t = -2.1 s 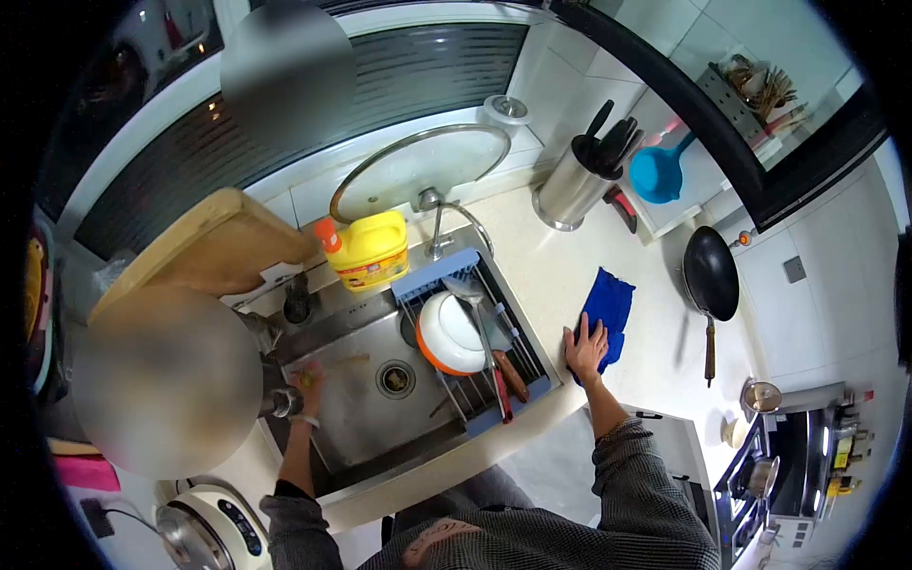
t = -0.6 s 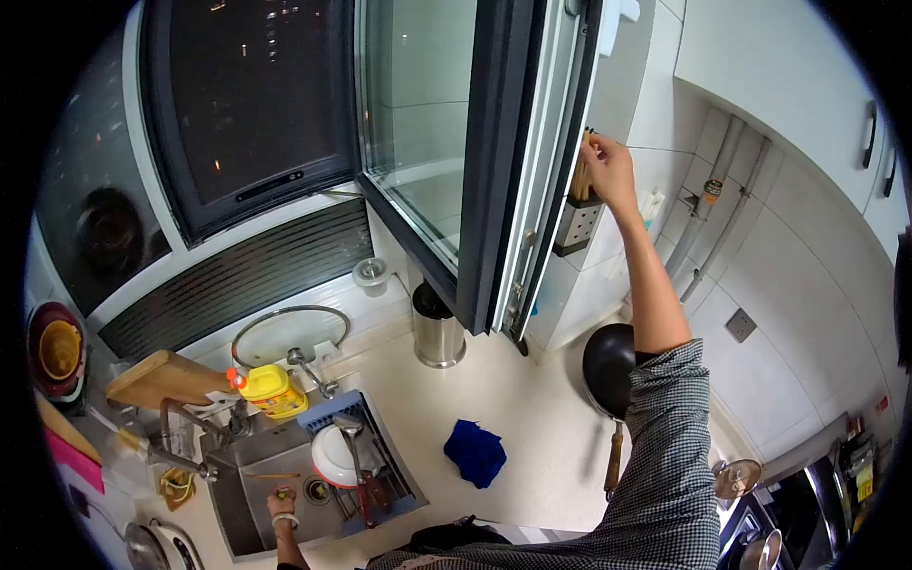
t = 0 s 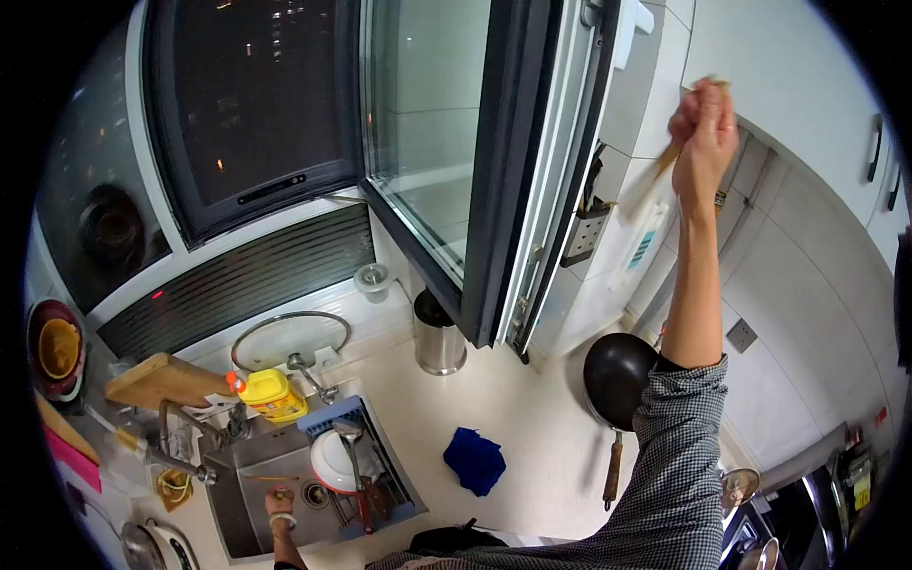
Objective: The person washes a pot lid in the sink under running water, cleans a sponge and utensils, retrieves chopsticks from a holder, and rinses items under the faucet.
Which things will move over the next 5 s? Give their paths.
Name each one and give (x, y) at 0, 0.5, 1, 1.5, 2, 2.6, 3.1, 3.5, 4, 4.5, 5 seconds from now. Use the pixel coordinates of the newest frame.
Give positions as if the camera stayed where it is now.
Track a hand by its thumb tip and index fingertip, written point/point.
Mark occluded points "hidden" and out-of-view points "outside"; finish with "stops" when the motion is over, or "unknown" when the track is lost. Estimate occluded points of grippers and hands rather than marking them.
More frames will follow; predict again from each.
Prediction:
yellow sponge cloth: (279, 494) (286, 489) (285, 494) (286, 495) (291, 498) (291, 507) (292, 515) (266, 508) (237, 496) (264, 497) hidden
bunch of wooden chopsticks: (658, 168) (644, 192) (643, 236) (682, 271) (720, 310) (657, 493) (663, 497) (663, 497) hidden hidden hidden
left hand: (287, 492)/(285, 489) (296, 488)/(292, 484) (293, 491)/(291, 489) (289, 490)/(287, 492) (299, 494)/(298, 493) (310, 499)/(308, 498) (299, 505)/(296, 508) (249, 501)/(260, 503) (223, 491)/(236, 491) (260, 499)/(254, 491) (245, 475)/(241, 467)
right hand: (714, 91)/(692, 89) (587, 129)/(599, 137) (627, 107)/(621, 115) (577, 139)/(590, 143) (763, 258)/(750, 258) (627, 480)/(631, 477) (567, 453)/(564, 446) (264, 467)/(258, 459) (230, 449)/(228, 445) (252, 485)/(243, 491) (250, 481)/(247, 483)

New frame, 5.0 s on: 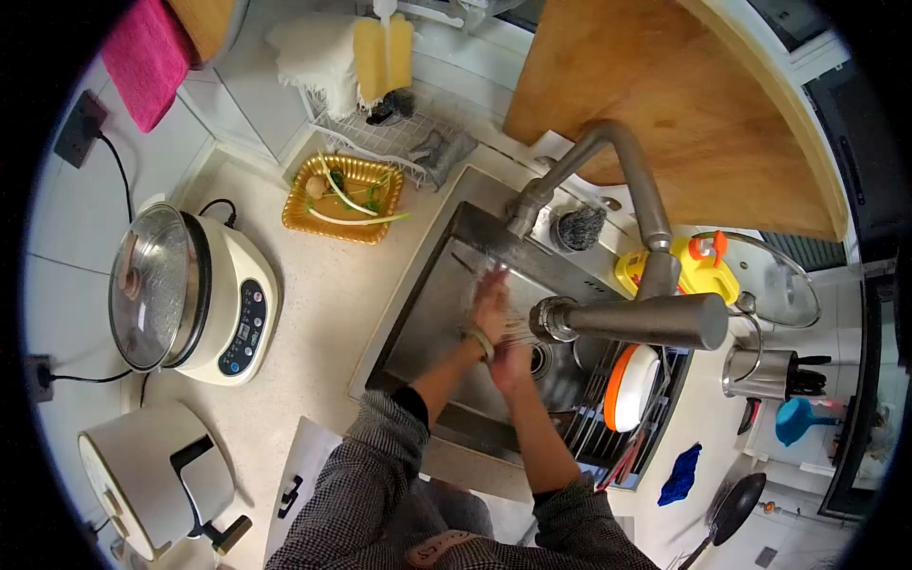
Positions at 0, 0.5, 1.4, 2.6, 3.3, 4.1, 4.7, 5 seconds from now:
yellow sponge cloth: hidden hidden hidden (498, 311) (498, 332) (503, 329) (507, 328) (511, 325)
left hand: (519, 298)/(513, 275) (518, 332)/(514, 300) (465, 288)/(473, 292) (507, 311)/(505, 294) (486, 298)/(477, 283) (494, 309)/(493, 301) (495, 302)/(496, 311) (502, 301)/(532, 305)
right hand: (521, 315)/(503, 305) (518, 321)/(501, 309) (520, 307)/(519, 310) (526, 309)/(506, 300) (509, 321)/(495, 310) (524, 315)/(530, 318) (532, 336)/(536, 326) (542, 307)/(539, 294)

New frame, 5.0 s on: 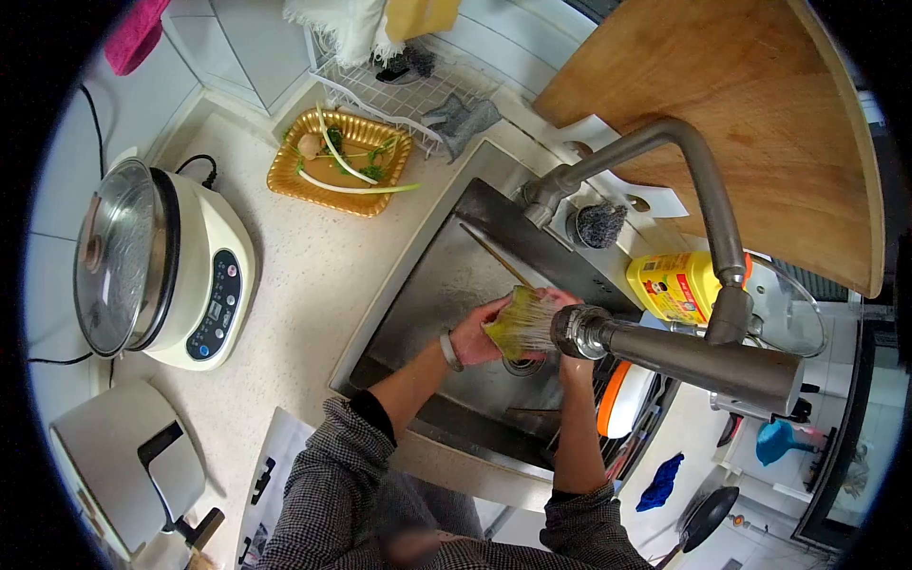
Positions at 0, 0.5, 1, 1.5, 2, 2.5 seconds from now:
yellow sponge cloth: (519, 323) (521, 331) (533, 315) (553, 345) hidden hidden
left hand: (513, 296)/(545, 304) (518, 303)/(544, 310) (523, 323)/(535, 306) (507, 301)/(512, 288) (496, 293)/(500, 284) (501, 308)/(499, 303)
right hand: (556, 308)/(552, 292) (581, 235)/(555, 242) (547, 314)/(506, 294) (571, 314)/(576, 294) (610, 323)/(594, 325) (542, 347)/(534, 356)

